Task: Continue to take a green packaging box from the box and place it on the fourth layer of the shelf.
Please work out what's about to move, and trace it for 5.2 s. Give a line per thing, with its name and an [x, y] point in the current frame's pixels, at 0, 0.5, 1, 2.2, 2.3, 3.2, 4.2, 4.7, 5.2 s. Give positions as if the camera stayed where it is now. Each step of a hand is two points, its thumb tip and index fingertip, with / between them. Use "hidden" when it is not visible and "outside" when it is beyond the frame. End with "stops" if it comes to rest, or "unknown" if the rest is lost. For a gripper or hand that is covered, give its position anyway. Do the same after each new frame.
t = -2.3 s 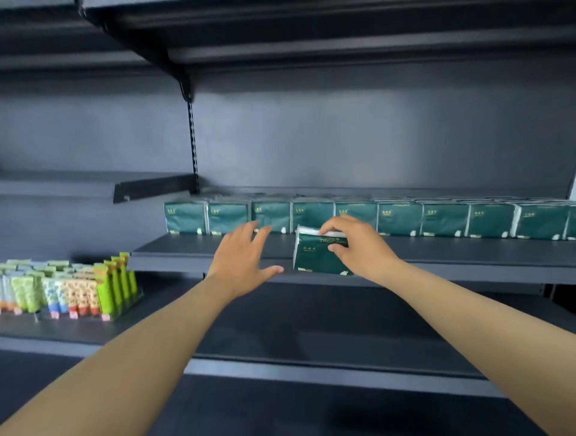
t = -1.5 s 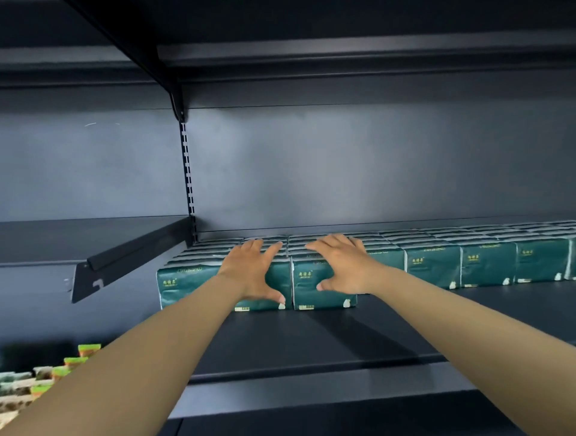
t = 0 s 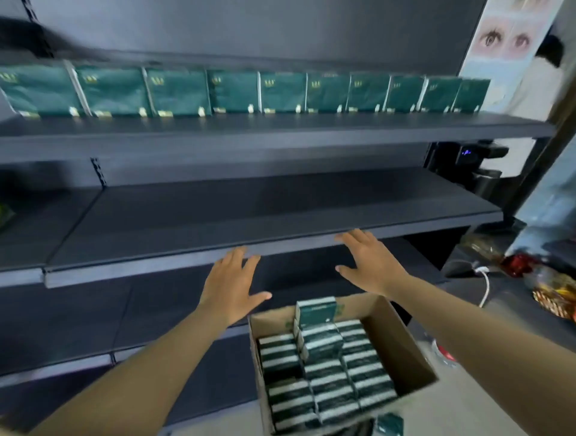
green tissue pack: [321, 343] [321, 343] [320, 350] [328, 141] [312, 109] [239, 96] stops
left hand: [273, 286]/[257, 246] [289, 398]/[272, 370] [286, 389]/[267, 360] [300, 150]/[262, 97] [281, 115]/[242, 55] [203, 119]/[183, 76] [209, 126]/[185, 92] [259, 365]/[243, 338] [275, 396]/[264, 369]
right hand: [334, 263]/[333, 232] [344, 359]/[335, 338] [332, 357]/[319, 342] [352, 129]/[334, 109] [331, 90]/[314, 69] [225, 97]/[225, 62] [260, 129]/[261, 101] [285, 330]/[274, 309] [298, 403]/[288, 389]

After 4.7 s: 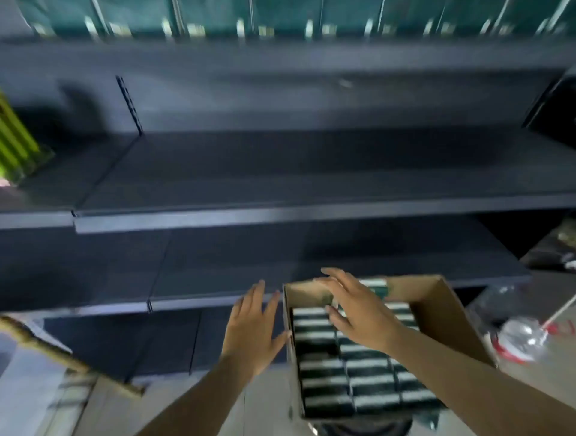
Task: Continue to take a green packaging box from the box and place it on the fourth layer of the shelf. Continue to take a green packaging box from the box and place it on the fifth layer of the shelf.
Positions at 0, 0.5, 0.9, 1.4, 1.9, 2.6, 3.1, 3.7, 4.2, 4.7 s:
green tissue pack: [321, 367] [321, 367] [315, 360] [314, 363] [334, 339] [431, 83] outside outside outside outside
left hand: [292, 342]/[277, 309] [308, 375]/[297, 342] [306, 373]/[298, 342] [306, 373]/[298, 340] [310, 359]/[297, 312] [400, 92]/outside outside outside [328, 13]/outside [344, 263]/[330, 234]
right hand: [327, 308]/[315, 283] [332, 382]/[321, 365] [321, 368]/[314, 349] [321, 365]/[309, 347] [344, 340]/[332, 322] [468, 69]/[444, 31] outside outside [455, 13]/outside [416, 267]/[407, 245]

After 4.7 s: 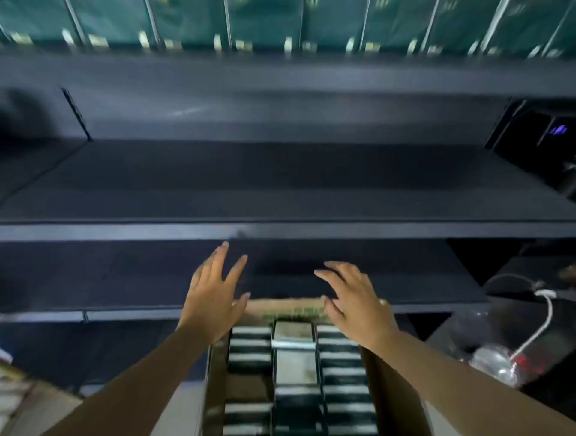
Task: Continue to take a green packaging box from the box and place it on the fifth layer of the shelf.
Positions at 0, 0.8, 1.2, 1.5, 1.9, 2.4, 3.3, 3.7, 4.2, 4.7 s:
green tissue pack: [297, 409] [291, 402] [291, 404] [290, 418] [289, 418] [291, 420] [421, 16] outside [334, 6] [339, 4]
left hand: [248, 290]/[241, 257] [240, 392]/[228, 374] [240, 392]/[228, 373] [240, 392]/[228, 371] [240, 392]/[227, 370] [238, 396]/[230, 367] [311, 72]/[271, 30] [272, 46]/outside [286, 24]/outside [277, 22]/outside
right hand: [321, 298]/[316, 273] [302, 400]/[292, 392] [297, 404]/[291, 388] [293, 422]/[297, 397] outside/[291, 403] outside/[294, 402] [416, 65]/outside outside [346, 24]/outside [378, 13]/outside

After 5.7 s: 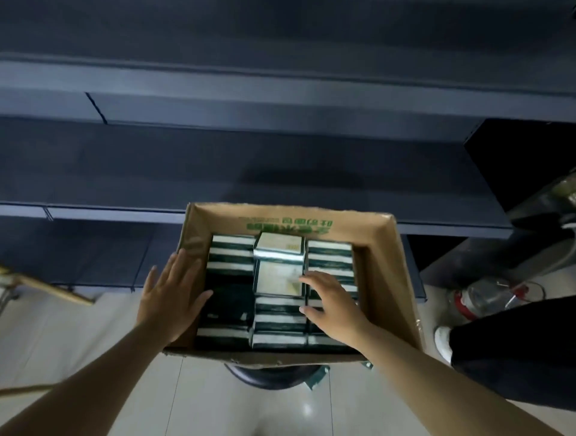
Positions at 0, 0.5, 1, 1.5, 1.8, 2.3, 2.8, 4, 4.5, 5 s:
green tissue pack: [279, 279] [278, 276] [280, 267] [275, 268] [278, 256] outside hidden outside outside outside
left hand: [212, 282]/[194, 266] [214, 288]/[196, 260] [213, 290]/[196, 260] [213, 290]/[196, 257] [224, 281]/[205, 240] [295, 72]/outside unknown
right hand: [297, 301]/[294, 273] [284, 295]/[280, 263] [289, 267]/[282, 250] [289, 277]/[282, 255] [294, 257]/[298, 238] outside unknown

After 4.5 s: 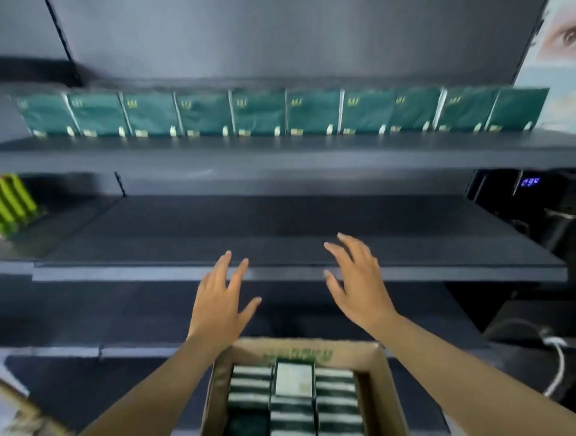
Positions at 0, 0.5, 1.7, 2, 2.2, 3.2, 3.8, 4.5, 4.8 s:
green tissue pack: outside outside outside outside [318, 412] [485, 92] [424, 106] stops
left hand: [258, 297]/[242, 262] outside outside outside/[233, 416] [269, 427]/[249, 381] [444, 113]/[412, 71] [384, 117]/[377, 77] [299, 143]/[283, 112] [227, 263]/[220, 225]
right hand: [326, 268]/[326, 241] outside outside outside/[293, 427] [326, 408]/[318, 394] [482, 86]/[477, 75] [419, 99]/[415, 85] [396, 148]/[392, 125] [299, 269]/[300, 244]

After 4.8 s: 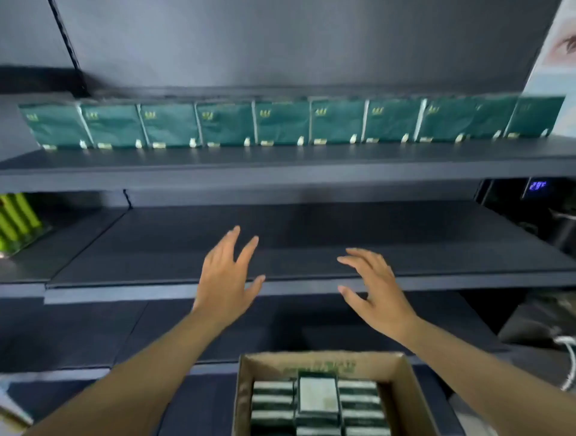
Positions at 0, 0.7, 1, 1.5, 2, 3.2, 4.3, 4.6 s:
green tissue pack: hidden outside outside outside outside [545, 139] [482, 122] [483, 122]
left hand: [258, 281]/[250, 241] outside/[245, 416] outside/[245, 419] outside/[243, 419] outside/[250, 394] [524, 142]/[497, 82] [463, 124]/[447, 77] [416, 136]/[387, 93]
right hand: [338, 285]/[336, 259] outside outside outside outside/[295, 432] outside [500, 114]/[502, 86] [480, 130]/[479, 98]

